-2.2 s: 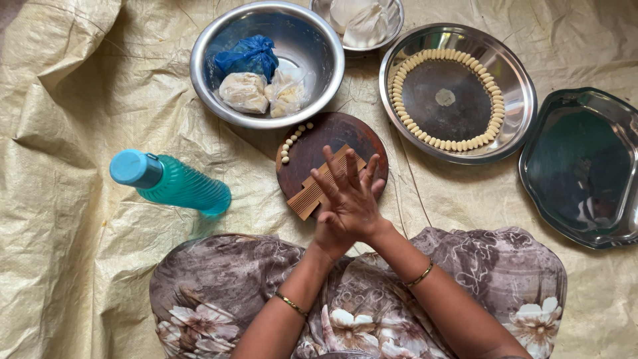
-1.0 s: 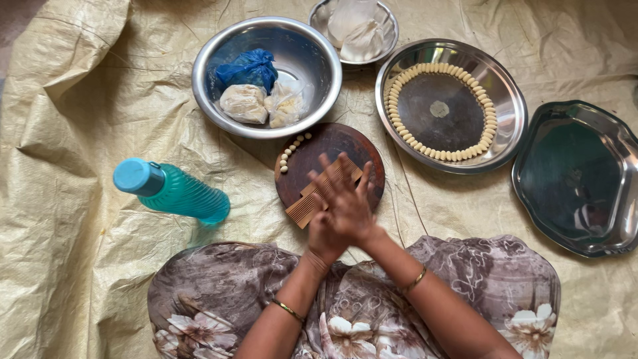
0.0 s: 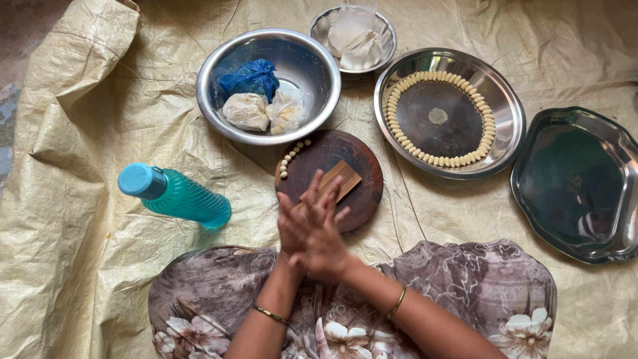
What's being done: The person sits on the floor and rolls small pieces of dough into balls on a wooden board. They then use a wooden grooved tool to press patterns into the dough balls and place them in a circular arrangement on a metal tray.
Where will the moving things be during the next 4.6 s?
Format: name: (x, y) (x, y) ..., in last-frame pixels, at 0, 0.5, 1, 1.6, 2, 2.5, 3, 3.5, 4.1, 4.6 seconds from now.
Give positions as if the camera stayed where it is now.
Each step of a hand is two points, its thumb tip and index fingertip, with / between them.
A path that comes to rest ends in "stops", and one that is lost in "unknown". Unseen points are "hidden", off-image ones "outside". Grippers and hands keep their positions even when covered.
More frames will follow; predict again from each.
wooden grooved comb: (324, 191) (324, 191) (324, 191) (324, 191) (324, 191) (324, 191) (324, 191) (316, 188) (309, 175) (310, 166)
small dough piece: hidden hidden hidden hidden (314, 205) (310, 202) (313, 190) (312, 186) (310, 182) (311, 178)
left hand: (274, 193)/(322, 171) (283, 200)/(326, 176) (282, 211)/(325, 183) (286, 200)/(330, 191) (313, 201)/(318, 194) (301, 193)/(314, 206) (309, 189)/(315, 189) (321, 219)/(299, 198) (315, 204)/(294, 186) (316, 198)/(298, 181)
right hand: (291, 259)/(280, 215) (284, 270)/(264, 226) (281, 275)/(260, 232) (298, 225)/(293, 187) (374, 162)/(359, 159) (345, 176)/(338, 174) (316, 199)/(313, 181) (348, 165)/(349, 172) (308, 184)/(316, 177) (307, 181)/(316, 175)

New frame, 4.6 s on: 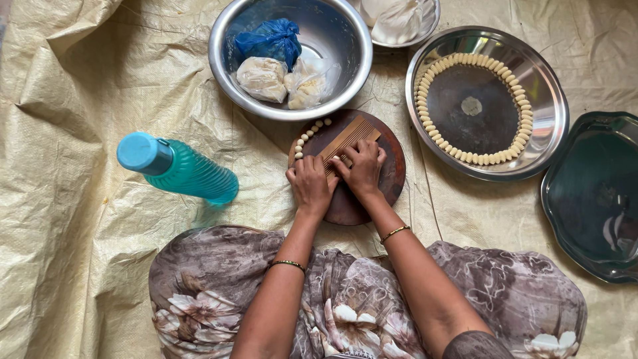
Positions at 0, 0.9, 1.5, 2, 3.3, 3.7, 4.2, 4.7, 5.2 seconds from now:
small dough piece: (335, 159) (343, 149) (352, 143) (355, 141) hidden (371, 137) (450, 133) (443, 139) (434, 145)
right hand: (330, 161)/(341, 155) (340, 148)/(357, 136) (350, 139)/(366, 132) (355, 133)/(371, 125) (352, 144)/(353, 139) (376, 134)/(376, 131) (457, 131)/(455, 136) (448, 134)/(449, 139) (440, 139)/(437, 144)

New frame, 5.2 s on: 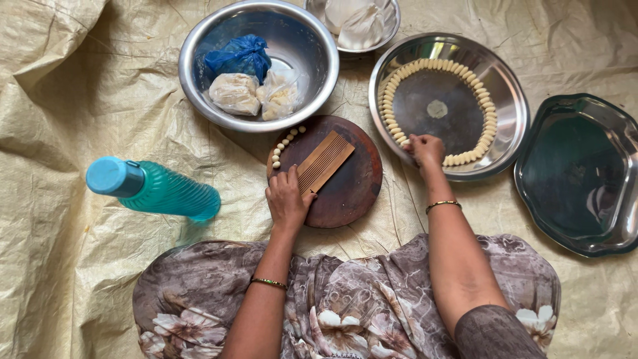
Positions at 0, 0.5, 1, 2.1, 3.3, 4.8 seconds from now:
wooden grooved comb: (319, 165) (319, 167) (324, 160) (327, 158) (327, 161) (309, 177)
small dough piece: (407, 143) (409, 134) (400, 133) (400, 133) (399, 135) (392, 142)
left hand: (314, 197)/(293, 167) (314, 198)/(295, 173) (316, 199)/(298, 173) (319, 199)/(300, 173) (318, 199)/(300, 174) (251, 183)/(235, 183)
right hand: (411, 136)/(409, 141) (415, 129)/(413, 135) (405, 130)/(405, 133) (406, 129)/(401, 133) (406, 138)/(402, 132) (278, 173)/(295, 164)

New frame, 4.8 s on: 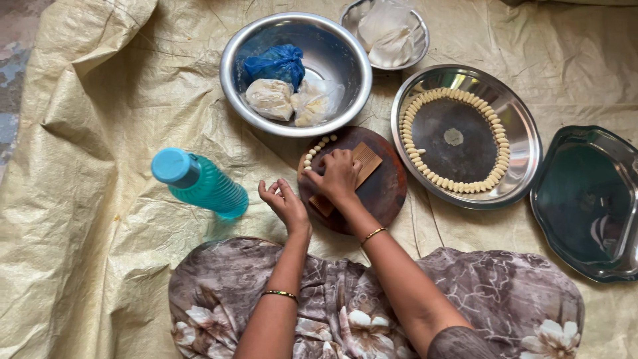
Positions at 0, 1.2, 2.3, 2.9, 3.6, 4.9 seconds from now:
left hand: (280, 181)/(262, 181) (276, 178)/(312, 149) (290, 192)/(324, 166) (305, 192)/(329, 164) (307, 211)/(345, 179) (314, 182)/(326, 200)
right hand: (305, 173)/(322, 166) (295, 218)/(287, 185) (309, 240)/(296, 198) (316, 234)/(300, 191) (305, 257)/(287, 211) (354, 176)/(351, 171)

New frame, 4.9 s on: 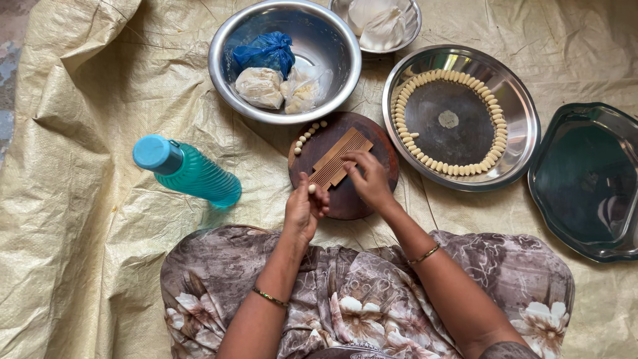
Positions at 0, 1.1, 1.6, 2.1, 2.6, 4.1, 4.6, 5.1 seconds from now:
small dough piece: (312, 188) (321, 182) (340, 167) (341, 162) (327, 171) (339, 157) stops
left hand: (305, 172)/(318, 190) (317, 179)/(328, 182) (328, 185)/(324, 183) (329, 194)/(310, 172) stops
right hand: (345, 165)/(343, 160) (336, 172)/(333, 173) (340, 169)/(340, 166) (339, 162)/(342, 158) (323, 174)/(330, 167) (339, 154)/(359, 137) (344, 151)/(365, 135) (352, 143)/(356, 139)

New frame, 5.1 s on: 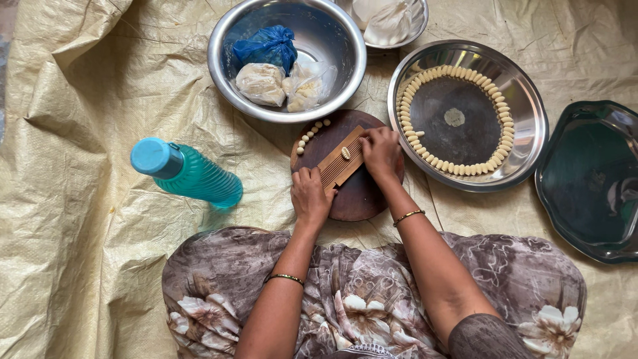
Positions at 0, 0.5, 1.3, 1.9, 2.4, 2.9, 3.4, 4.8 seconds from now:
wooden grooved comb: (339, 161) (339, 160) (349, 158) (352, 157) (352, 158) (350, 158) (346, 160) (342, 160)
small dough piece: (346, 153) (380, 147) (428, 139) stops
small dough piece: (300, 151) (300, 151) (300, 151) (300, 151) (300, 151) (300, 151) (301, 150) (339, 167)
right hand: (358, 141)/(363, 138) (341, 153)/(349, 147) (434, 137)/(434, 135) (428, 138)/(430, 136) (431, 140)/(428, 138) (410, 112)/(409, 108) (302, 154)/(300, 145) (333, 170)/(349, 155)

